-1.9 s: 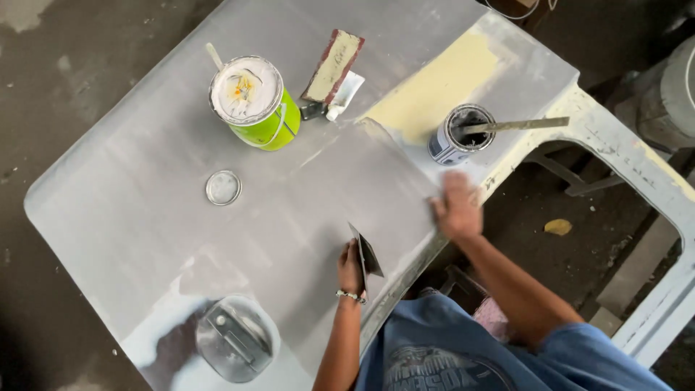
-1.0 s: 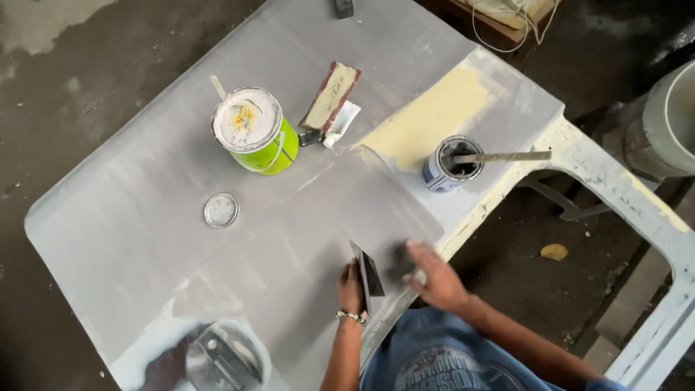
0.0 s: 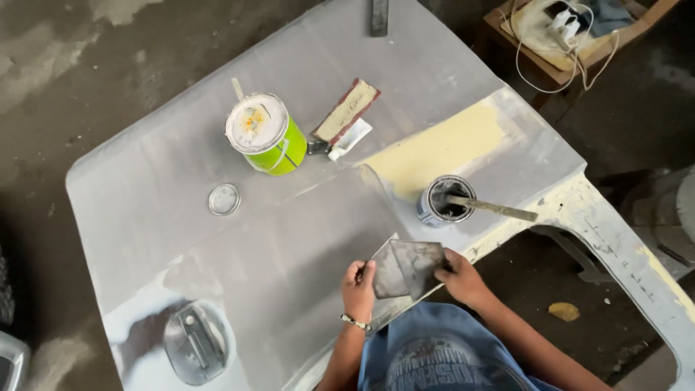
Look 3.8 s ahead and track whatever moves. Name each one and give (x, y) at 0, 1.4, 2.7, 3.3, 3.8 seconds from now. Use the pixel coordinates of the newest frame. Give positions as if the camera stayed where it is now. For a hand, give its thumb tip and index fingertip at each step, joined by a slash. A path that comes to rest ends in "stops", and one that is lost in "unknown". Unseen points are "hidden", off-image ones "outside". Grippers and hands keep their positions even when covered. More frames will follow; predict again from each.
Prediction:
light gray triangular metal putty scraper: (389, 272) (410, 226) (418, 188) stops
dark stained triangular metal putty scraper: (420, 264) (506, 238) (526, 260) (534, 286) (561, 291)
long putty-coated stirring stick: (491, 207) (493, 193) (497, 194) (500, 219) (531, 208)
left hand: (372, 262)/(371, 271) (388, 215)/(389, 211) (388, 173)/(397, 170) (391, 176)/(400, 174) (391, 174)/(397, 175)
right hand: (435, 269)/(438, 247) (526, 187)/(508, 196) (534, 197)/(516, 195) (529, 240)/(512, 226) (565, 234)/(547, 214)

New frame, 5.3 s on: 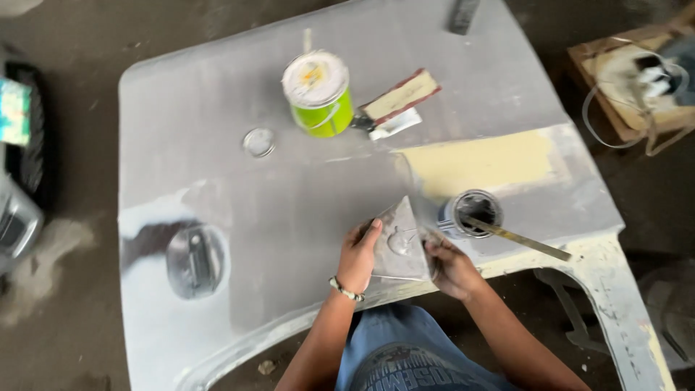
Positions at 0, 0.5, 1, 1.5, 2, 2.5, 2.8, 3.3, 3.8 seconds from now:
light gray triangular metal putty scraper: (400, 245) (312, 290) (164, 291) (163, 299) (185, 299) (169, 280) (184, 257) (224, 231) (225, 226)
dark stained triangular metal putty scraper: (432, 248) (344, 276) (250, 314) (226, 289) (183, 289) (242, 293) (241, 249) (227, 169) (228, 168)
left hand: (378, 224)/(384, 231) (287, 281)/(301, 279) (139, 298)/(161, 284) (167, 317)/(163, 291) (154, 303)/(179, 290) (147, 292)/(168, 273) (187, 274)/(183, 254) (199, 236)/(218, 229) (209, 228)/(219, 220)
right hand: (431, 244)/(421, 229) (353, 282)/(346, 262) (258, 310)/(260, 291) (225, 285)/(223, 265) (188, 302)/(185, 281) (247, 280)/(249, 271) (241, 249)/(242, 237) (233, 170)/(230, 168) (230, 168)/(231, 166)

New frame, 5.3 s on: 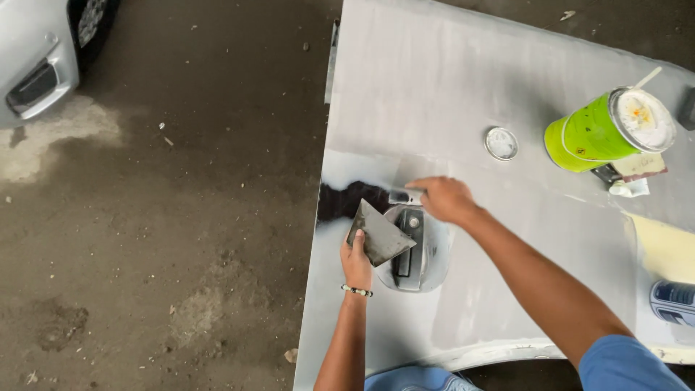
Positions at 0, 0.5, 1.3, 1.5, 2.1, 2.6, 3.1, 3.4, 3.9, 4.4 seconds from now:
light gray triangular metal putty scraper: (378, 235) (376, 235) (369, 239) (351, 242) (324, 257) (322, 260) (314, 275) (307, 288) (308, 290) (298, 313)
dark stained triangular metal putty scraper: (407, 194) (394, 151) (377, 190) (373, 205) (355, 166) (332, 160) (327, 170) (325, 191) (320, 224) (332, 278)
left hand: (359, 231)/(367, 225) (357, 232)/(364, 226) (351, 236)/(359, 231) (332, 242)/(341, 236) (304, 259)/(314, 254) (304, 264)/(314, 253) (295, 282)/(305, 268) (287, 295)/(294, 281) (288, 297)/(295, 286) (278, 323)/(284, 314)
right hand: (426, 196)/(408, 188) (409, 158)/(395, 149) (395, 204)/(381, 184) (393, 219)/(376, 200) (370, 174)/(355, 160) (351, 167)/(336, 155) (349, 182)/(332, 169) (349, 204)/(329, 187) (340, 240)/(324, 219) (350, 298)/(331, 271)

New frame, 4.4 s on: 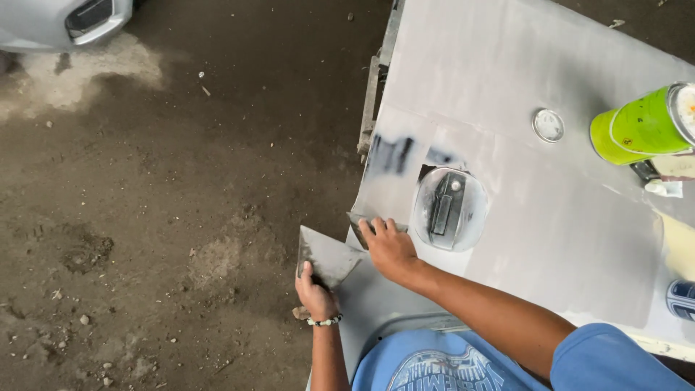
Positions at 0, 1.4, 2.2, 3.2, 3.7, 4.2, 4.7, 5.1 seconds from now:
light gray triangular metal putty scraper: (326, 257) (336, 280) (324, 266) (344, 229) (358, 165) (355, 131) (362, 189) (379, 215)
dark stained triangular metal putty scraper: (364, 227) (396, 254) (421, 227) (403, 228) (417, 228) (425, 219) (468, 164) (462, 122)
left hand: (306, 264)/(312, 256) (314, 278)/(320, 269) (317, 256)/(318, 269) (338, 217)/(344, 224) (350, 156)/(352, 166) (339, 115)/(338, 125) (346, 180)/(343, 184) (361, 206)/(362, 206)
right hand: (378, 248)/(364, 220) (407, 265)/(394, 244) (429, 239)/(427, 222) (409, 235)/(410, 222) (422, 237)/(423, 222) (432, 230)/(432, 221) (477, 177)/(475, 162) (474, 133)/(462, 114)

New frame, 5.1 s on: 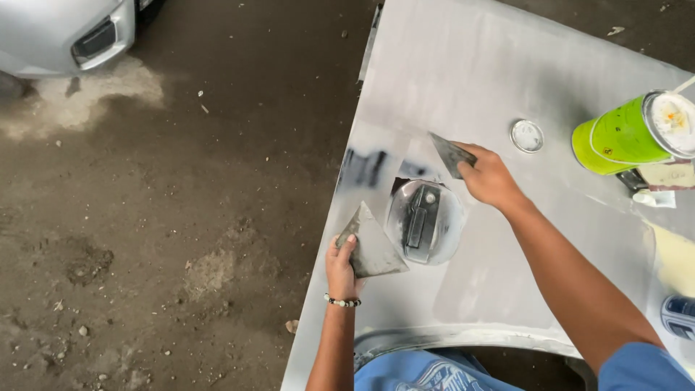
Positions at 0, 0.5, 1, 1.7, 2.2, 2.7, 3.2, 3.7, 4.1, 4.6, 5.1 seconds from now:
light gray triangular metal putty scraper: (369, 245) (363, 259) (367, 260) (377, 229) (371, 231) (382, 220) (384, 220) (380, 223) (369, 229) (388, 223) (389, 220)
dark stained triangular metal putty scraper: (451, 154) (425, 143) (420, 140) (398, 182) (428, 180) (456, 202) (452, 209) (433, 250) (464, 185) (444, 128) (427, 159)
left hand: (352, 237)/(353, 236) (346, 250)/(348, 243) (351, 251)/(355, 246) (365, 223)/(366, 219) (355, 224)/(358, 218) (361, 215)/(366, 204) (362, 215)/(363, 205) (360, 217)/(362, 213) (352, 223)/(354, 215) (371, 216)/(373, 211) (374, 214)/(376, 210)
right hand: (462, 166)/(451, 146) (438, 155)/(424, 141) (438, 150)/(421, 139) (414, 194)/(400, 176) (438, 193)/(419, 173) (465, 215)/(459, 195) (459, 223)/(457, 201) (437, 262)/(428, 239) (480, 201)/(466, 180) (460, 139)/(445, 126) (443, 167)/(428, 156)

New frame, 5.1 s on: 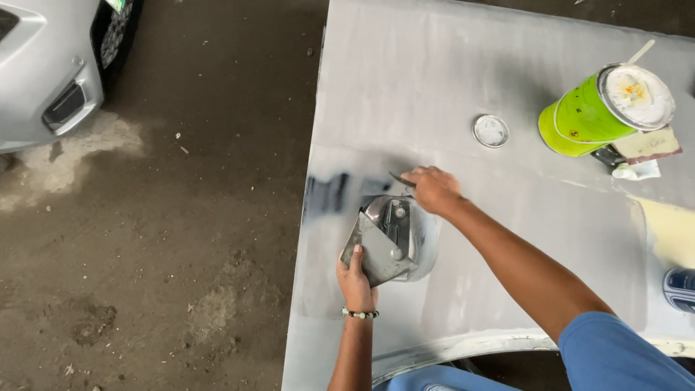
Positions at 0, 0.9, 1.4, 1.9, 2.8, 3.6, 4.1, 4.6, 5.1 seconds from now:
light gray triangular metal putty scraper: (374, 252) (373, 235) (365, 244) (369, 240) (383, 247) (316, 331) (303, 333) (297, 327) (287, 337)
dark stained triangular metal putty scraper: (403, 179) (428, 241) (417, 190) (412, 171) (424, 210) (368, 249) (352, 296) (349, 351) (337, 218)
left hand: (356, 248)/(359, 243) (351, 233)/(355, 229) (345, 243)/(348, 237) (351, 240)/(354, 236) (363, 251)/(360, 244) (297, 333)/(300, 326) (284, 333)/(289, 332) (275, 330)/(279, 319) (266, 342)/(271, 333)
right hand: (421, 186)/(404, 176) (431, 254)/(428, 236) (436, 194)/(416, 179) (430, 178)/(399, 179) (438, 214)/(423, 200) (379, 262)/(369, 246) (366, 307)/(352, 289) (357, 359)/(357, 335) (351, 230)/(338, 212)

